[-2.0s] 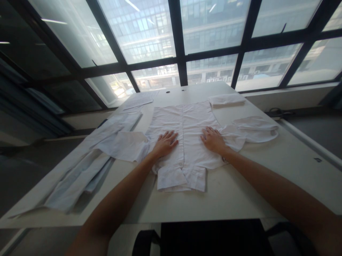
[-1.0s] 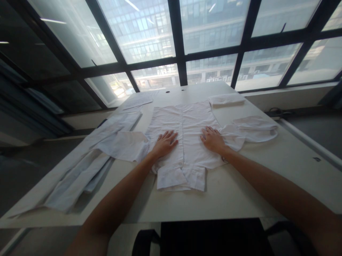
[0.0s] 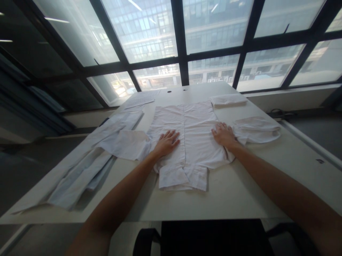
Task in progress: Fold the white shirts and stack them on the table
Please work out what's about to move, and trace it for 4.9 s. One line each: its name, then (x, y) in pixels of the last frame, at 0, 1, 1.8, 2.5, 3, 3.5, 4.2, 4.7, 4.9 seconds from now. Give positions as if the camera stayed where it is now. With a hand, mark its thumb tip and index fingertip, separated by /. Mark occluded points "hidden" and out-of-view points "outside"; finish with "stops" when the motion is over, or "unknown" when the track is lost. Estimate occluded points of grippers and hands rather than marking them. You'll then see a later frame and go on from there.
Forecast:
right hand: (213, 130)/(216, 125) (203, 135)/(202, 128) (210, 140)/(210, 132) (203, 124)/(205, 119) (212, 125)/(214, 120) (184, 122)/(182, 117) (186, 117)/(184, 112) (203, 111)/(205, 106) (198, 119)/(200, 112)

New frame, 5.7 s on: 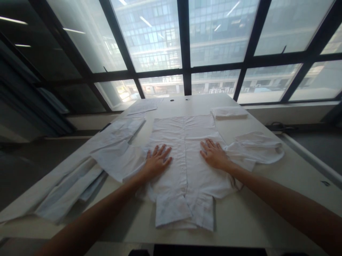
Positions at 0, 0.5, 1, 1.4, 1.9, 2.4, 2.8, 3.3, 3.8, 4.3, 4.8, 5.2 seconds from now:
white long-sleeved button-up shirt: (186, 159) (186, 159) (189, 152) (197, 156) (208, 158) (195, 155) (190, 154) (191, 155) (193, 156) (195, 155) (198, 154) (190, 154)
left hand: (171, 158)/(171, 148) (171, 153)/(170, 144) (170, 150)/(170, 142) (215, 139)/(213, 138) (210, 127)/(212, 127) (174, 107)/(178, 105) (159, 114)/(164, 114) unknown
right hand: (202, 151)/(202, 142) (203, 147)/(202, 140) (248, 143)/(249, 140) (264, 126)/(261, 127) (235, 133)/(228, 133) (230, 133)/(222, 135) (224, 138)/(218, 138) (224, 142)/(220, 136) (224, 142)/(220, 136) (224, 141)/(220, 136) (227, 135)/(222, 132) (224, 137)/(219, 136)

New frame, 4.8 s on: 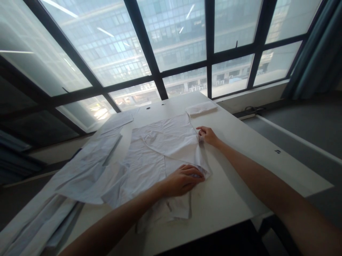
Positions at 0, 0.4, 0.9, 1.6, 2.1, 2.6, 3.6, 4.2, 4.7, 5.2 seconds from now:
left hand: (196, 182)/(205, 180) (152, 145)/(149, 141) (151, 134)/(147, 135) (172, 148)/(174, 142) (201, 169)/(204, 169) (201, 151)/(201, 140) (203, 156)/(206, 145) (203, 159)/(204, 148) (200, 154)/(207, 150) (191, 148)/(188, 141)
right hand: (200, 131)/(195, 129) (198, 134)/(194, 134) (197, 131)/(193, 135) (195, 133)/(195, 137) (199, 135)/(197, 137) (200, 135)/(195, 135) (202, 132)/(201, 131) (192, 143)/(189, 138) (204, 134)/(201, 126) (194, 142)/(193, 137)

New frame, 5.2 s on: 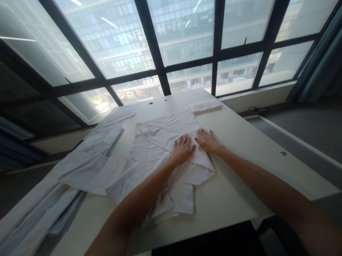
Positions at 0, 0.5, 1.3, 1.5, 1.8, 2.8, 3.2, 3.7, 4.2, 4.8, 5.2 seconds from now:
left hand: (194, 146)/(191, 138) (179, 137)/(180, 130) (173, 132)/(172, 126) (179, 141)/(178, 134) (178, 141)/(178, 134) (178, 141)/(178, 134) (178, 141)/(178, 134) (175, 140)/(176, 136) (142, 149)/(145, 143) (73, 176)/(68, 174) (77, 166)/(79, 161)
right hand: (197, 139)/(196, 134) (194, 140)/(192, 133) (192, 144)/(190, 137) (201, 138)/(200, 133) (204, 133)/(202, 127) (186, 153)/(182, 145) (186, 152)/(181, 145) (187, 153)/(184, 146) stops

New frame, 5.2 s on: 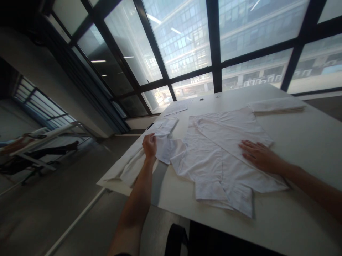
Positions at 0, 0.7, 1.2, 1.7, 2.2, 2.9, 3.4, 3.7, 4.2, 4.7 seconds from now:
white long-sleeved button-up shirt: (221, 149) (221, 149) (216, 152) (213, 151) (215, 151) (218, 149) (221, 148) (220, 148) (224, 148) (223, 148)
left hand: (154, 137)/(155, 134) (189, 149)/(194, 145) (171, 135)/(174, 132) (174, 139)/(175, 131) (174, 140)/(176, 134) (179, 143)/(182, 140) (185, 144)/(186, 135) (184, 142)/(184, 138) stops
right hand: (244, 154)/(238, 147) (242, 147)/(235, 140) (192, 136)/(188, 143) (183, 132)/(185, 138) (188, 132)/(188, 128) (225, 81)/(220, 76) (223, 89)/(220, 84) (220, 87)/(216, 82) (237, 110)/(234, 108) (234, 113)/(235, 109)

